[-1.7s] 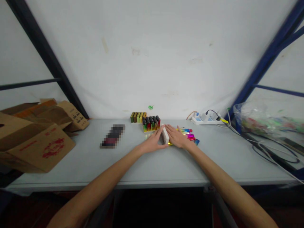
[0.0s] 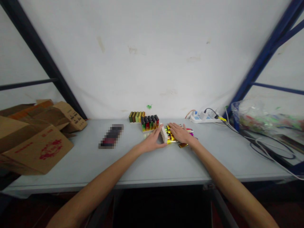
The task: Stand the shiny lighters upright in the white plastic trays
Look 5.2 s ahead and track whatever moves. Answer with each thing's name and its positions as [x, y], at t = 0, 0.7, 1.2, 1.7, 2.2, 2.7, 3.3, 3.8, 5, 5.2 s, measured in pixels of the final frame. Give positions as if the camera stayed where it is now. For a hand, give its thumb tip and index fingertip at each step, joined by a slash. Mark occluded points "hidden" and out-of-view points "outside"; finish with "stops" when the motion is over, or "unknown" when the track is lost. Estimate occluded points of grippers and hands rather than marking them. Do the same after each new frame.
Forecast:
white plastic tray: [164, 134] [164, 135] [164, 135] [159, 135] [156, 136] [160, 136] [157, 138] [152, 137] [144, 141] [144, 141]
bunch of shiny rainbow lighters: [179, 136] [179, 136] [183, 136] [180, 136] [178, 136] [187, 135] [187, 135] [188, 134] [181, 137] [180, 138]
left hand: [167, 145]/[163, 124] [167, 147]/[163, 125] [166, 147]/[164, 126] [162, 146]/[160, 126] [158, 148]/[159, 126] [163, 148]/[162, 126] [158, 150]/[160, 128] [155, 147]/[153, 133] [150, 128]/[142, 127] [149, 127]/[145, 116]
right hand: [171, 131]/[167, 127] [175, 127]/[171, 124] [165, 136]/[161, 129] [170, 133]/[166, 128] [174, 132]/[170, 127] [163, 135]/[158, 129] [165, 137]/[161, 131] [162, 138]/[160, 133] [179, 131]/[179, 127] [177, 130]/[179, 125]

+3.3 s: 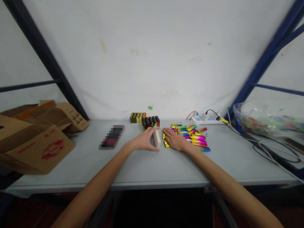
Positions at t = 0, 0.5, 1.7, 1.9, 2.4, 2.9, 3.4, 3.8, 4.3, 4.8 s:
white plastic tray: [157, 139] [152, 138] [146, 142] stops
white plastic tray: [149, 132] [149, 132] [149, 132] [149, 132] [156, 130] [155, 130] [156, 132] [155, 134] [153, 135] [155, 134]
bunch of shiny rainbow lighters: [188, 137] [189, 136] [182, 138] stops
bunch of red, green and gold lighters: [152, 122] [152, 122] [152, 122] [152, 122] [152, 123] [151, 123] [152, 124] [154, 126] stops
left hand: [159, 151]/[160, 129] [155, 149]/[154, 135] [151, 129]/[143, 128] [150, 128]/[146, 117] [150, 129]/[146, 115] [151, 130]/[149, 118] [150, 130]/[149, 119] [151, 132]/[150, 118] stops
right hand: [165, 138]/[161, 132] [162, 140]/[160, 134] [180, 132]/[180, 128] [178, 132]/[180, 126] [173, 132]/[175, 128] [171, 131]/[172, 126] [169, 129]/[169, 124] [155, 132]/[156, 116] [143, 130]/[143, 121] [143, 128]/[146, 121]

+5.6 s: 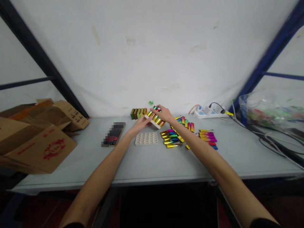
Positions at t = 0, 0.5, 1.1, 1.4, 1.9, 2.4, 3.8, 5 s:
bunch of red, green and gold lighters: [156, 117] [157, 118] [160, 121] [159, 122] [156, 124] [157, 128] [159, 131] [160, 133]
left hand: [153, 117]/[153, 114] [157, 111]/[154, 108] [162, 111]/[159, 112] [164, 112]/[161, 113] [161, 114]/[160, 115] [162, 113]/[159, 111] [164, 113]/[163, 115] [160, 112]/[160, 116]
right hand: [150, 109]/[154, 109] [158, 108]/[160, 110] [164, 111]/[165, 113] [165, 112]/[166, 113] [161, 124]/[162, 115] [161, 124]/[163, 116] [161, 124]/[163, 115] [160, 129]/[158, 123]

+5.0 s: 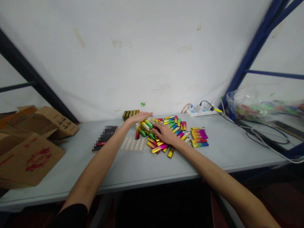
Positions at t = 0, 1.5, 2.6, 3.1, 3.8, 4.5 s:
white plastic tray: [143, 120] [141, 120] [142, 119] [141, 116] [129, 128] [135, 161]
left hand: [153, 113]/[153, 117] [150, 111]/[151, 114] [152, 110]/[151, 114] [151, 107]/[150, 110] [124, 124]/[123, 120] [126, 169]/[125, 160]
right hand: [153, 130]/[151, 124] [146, 138]/[143, 132] [144, 140]/[140, 131] [143, 142]/[140, 135] [149, 150]/[146, 135] [155, 150]/[151, 141]

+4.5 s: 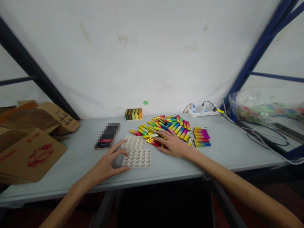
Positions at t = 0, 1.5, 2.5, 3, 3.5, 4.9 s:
white plastic tray: [137, 159] [145, 159] [146, 156] [142, 156] [143, 156] [141, 151]
bunch of shiny rainbow lighters: [181, 131] [179, 141] [177, 134] stops
left hand: [128, 167]/[127, 158] [139, 167]/[136, 158] [140, 166]/[137, 155] [136, 165]/[134, 154] [137, 164]/[134, 155] [135, 159]/[131, 151]
right hand: [157, 148]/[153, 139] [181, 124]/[179, 122] [175, 150]/[171, 137] [169, 128]/[166, 121] [162, 117]/[162, 114] [164, 115]/[164, 114]

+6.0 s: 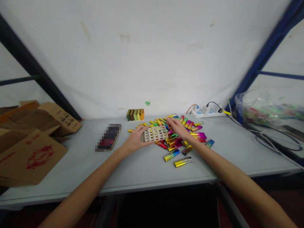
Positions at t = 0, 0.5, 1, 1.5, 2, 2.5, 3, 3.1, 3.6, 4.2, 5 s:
white plastic tray: [155, 134] [155, 133] [155, 134] [155, 131] [160, 136] [161, 137] [150, 127] [148, 126] [148, 125] [154, 132] [156, 133]
red and gold lighter: [170, 124] [169, 127] [167, 126] [161, 125] [158, 126] [155, 125] [141, 118] [138, 117] [137, 117] [148, 121] [149, 122]
left hand: [154, 142]/[151, 127] [154, 142]/[150, 128] [154, 143]/[150, 129] [156, 140]/[150, 126] [160, 144]/[155, 127] [160, 144]/[156, 128] [149, 132]/[146, 123] [147, 131]/[144, 122] [146, 130]/[142, 121] [154, 137]/[150, 125] [156, 138]/[152, 127]
right hand: [167, 118]/[170, 126] [167, 116]/[172, 127] [162, 126]/[169, 132] [160, 124]/[161, 128] [158, 127]/[158, 125] [155, 129]/[156, 129] [167, 133]/[169, 134] [167, 135]/[168, 135] [168, 123]/[167, 121] [166, 119]/[165, 126] [162, 122]/[169, 130]

